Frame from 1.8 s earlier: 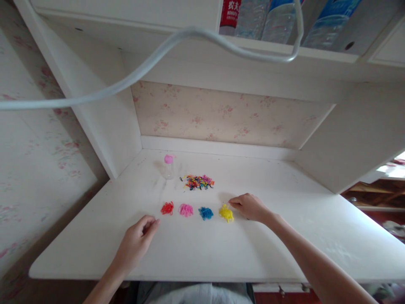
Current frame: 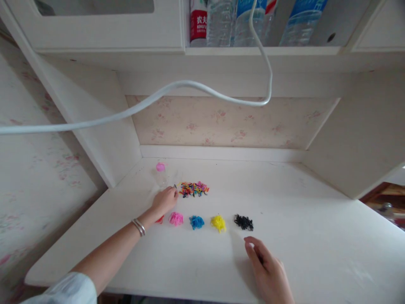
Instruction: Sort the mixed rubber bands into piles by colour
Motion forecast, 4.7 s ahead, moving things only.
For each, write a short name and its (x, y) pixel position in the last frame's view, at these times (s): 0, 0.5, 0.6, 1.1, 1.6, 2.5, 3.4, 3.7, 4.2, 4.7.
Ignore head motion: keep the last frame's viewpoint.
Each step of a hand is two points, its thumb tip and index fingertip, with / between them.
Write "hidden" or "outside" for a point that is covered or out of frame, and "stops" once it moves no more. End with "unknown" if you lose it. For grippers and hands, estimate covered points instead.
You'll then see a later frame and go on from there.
yellow rubber band: hidden (189, 192) (199, 198) (215, 215) hidden hidden hidden hidden hidden hidden
black rubber band: hidden hidden hidden hidden hidden hidden (191, 182) (220, 204) hidden hidden
left hand: (177, 194)/(176, 195) (186, 193)/(187, 194) (197, 198)/(197, 199) (214, 214)/(214, 214) (187, 213)/(190, 218) unknown
right hand: (247, 246)/(244, 244) (247, 245)/(243, 243) (247, 245)/(243, 242) (245, 244)/(240, 243) (240, 240)/(238, 239) (179, 184)/(181, 183) (192, 181)/(192, 182) (220, 203)/(220, 205) (228, 217)/(227, 218) (225, 212)/(224, 215)

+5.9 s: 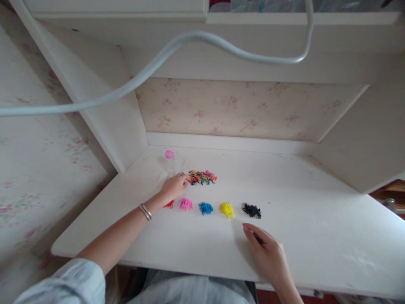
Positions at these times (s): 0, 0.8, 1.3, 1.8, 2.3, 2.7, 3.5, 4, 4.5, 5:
red rubber band: (189, 179) (185, 177) (166, 199) hidden hidden hidden hidden hidden hidden hidden
red rubber band: hidden hidden hidden hidden (213, 177) (217, 176) (210, 171) (167, 195) hidden hidden
left hand: (187, 183)/(190, 182) (185, 177)/(186, 179) (165, 199)/(165, 199) (148, 207)/(151, 206) (144, 206)/(147, 207) (146, 206)/(148, 206) (146, 206)/(150, 206) (146, 205)/(150, 208) (147, 206)/(150, 208) (169, 198)/(175, 199)
right hand: (247, 230)/(243, 228) (246, 231)/(241, 229) (243, 231)/(240, 228) (241, 229)/(238, 228) (221, 181)/(219, 180) (218, 177)/(217, 177) (213, 172)/(211, 174) (171, 193)/(170, 196) (184, 193)/(185, 201) (232, 234)/(231, 232)

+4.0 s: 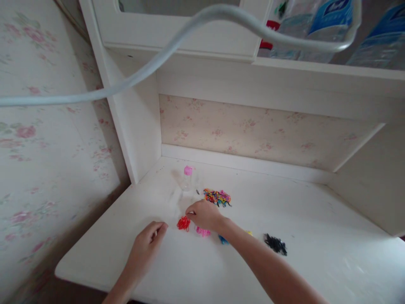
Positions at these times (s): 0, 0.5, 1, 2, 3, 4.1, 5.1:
red rubber band: hidden hidden hidden (209, 193) (203, 193) (184, 213) hidden
left hand: (166, 227)/(168, 230) (167, 228)/(168, 230) (191, 221)/(196, 222) (210, 199)/(208, 196) (204, 191)/(202, 192) (183, 208)/(179, 217) (153, 230)/(153, 228)
right hand: (191, 215)/(188, 218) (208, 217)/(208, 226) (264, 275)/(259, 271) (262, 278)/(253, 275) (261, 277)/(250, 275) (255, 275)/(248, 273) (234, 201)/(231, 198)

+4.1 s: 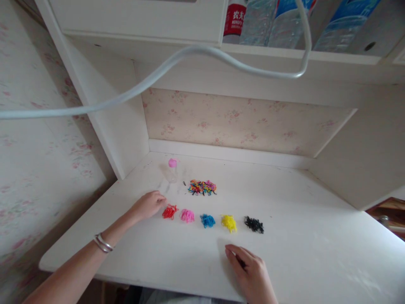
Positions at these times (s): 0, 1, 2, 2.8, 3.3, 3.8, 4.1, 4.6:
red rubber band: hidden (217, 187) (220, 186) (218, 187) (221, 185) (224, 187) (214, 186) (169, 204)
left hand: (166, 198)/(163, 207) (135, 220)/(137, 219) (137, 221)/(138, 220) (138, 221)/(140, 218) (139, 221)/(141, 219) stops
right hand: (229, 250)/(224, 250) (218, 189)/(216, 187) (223, 186)/(221, 187) (220, 186)/(219, 186) (223, 186)/(222, 186) (226, 185)/(225, 189) (216, 185)/(214, 189) (175, 203)/(177, 210)

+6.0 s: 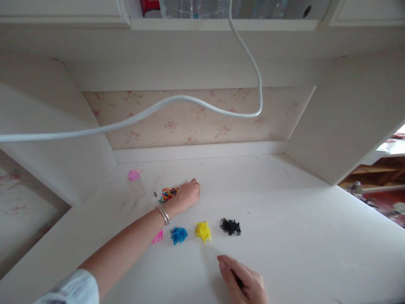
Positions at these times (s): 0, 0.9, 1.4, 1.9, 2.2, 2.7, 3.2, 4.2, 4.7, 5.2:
pink rubber band: hidden hidden hidden hidden (181, 192) (185, 192) (187, 193) (148, 228) hidden hidden
left hand: (198, 190)/(197, 193) (196, 225)/(195, 229) (140, 267)/(144, 274) (85, 268)/(93, 261) (80, 271)/(91, 263) (84, 271)/(95, 262) (87, 270)/(97, 262) (90, 270)/(99, 266) (89, 272)/(99, 266) (138, 258)/(146, 261)
right hand: (221, 267)/(216, 265) (219, 266)/(213, 266) (210, 267)/(207, 266) (180, 206)/(181, 208) (182, 193)/(182, 191) (186, 192)/(187, 194) (187, 191)/(190, 193) (151, 225)/(149, 231) (157, 226)/(159, 237) (208, 266)/(206, 265)

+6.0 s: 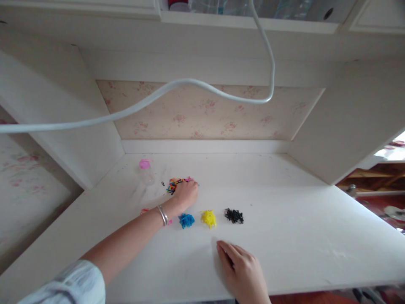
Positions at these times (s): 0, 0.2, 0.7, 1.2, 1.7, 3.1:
pink rubber band: hidden hidden (185, 182) (163, 216) (159, 217) hidden
left hand: (196, 188)/(196, 189) (195, 186)/(195, 188) (184, 183)/(186, 186) (160, 218)/(165, 216) (155, 220)/(162, 217) (118, 240)/(123, 241)
right hand: (222, 249)/(216, 246) (222, 249)/(216, 247) (221, 249)/(215, 246) (219, 248)/(214, 245) (217, 247)/(214, 243) (199, 191)/(199, 194)

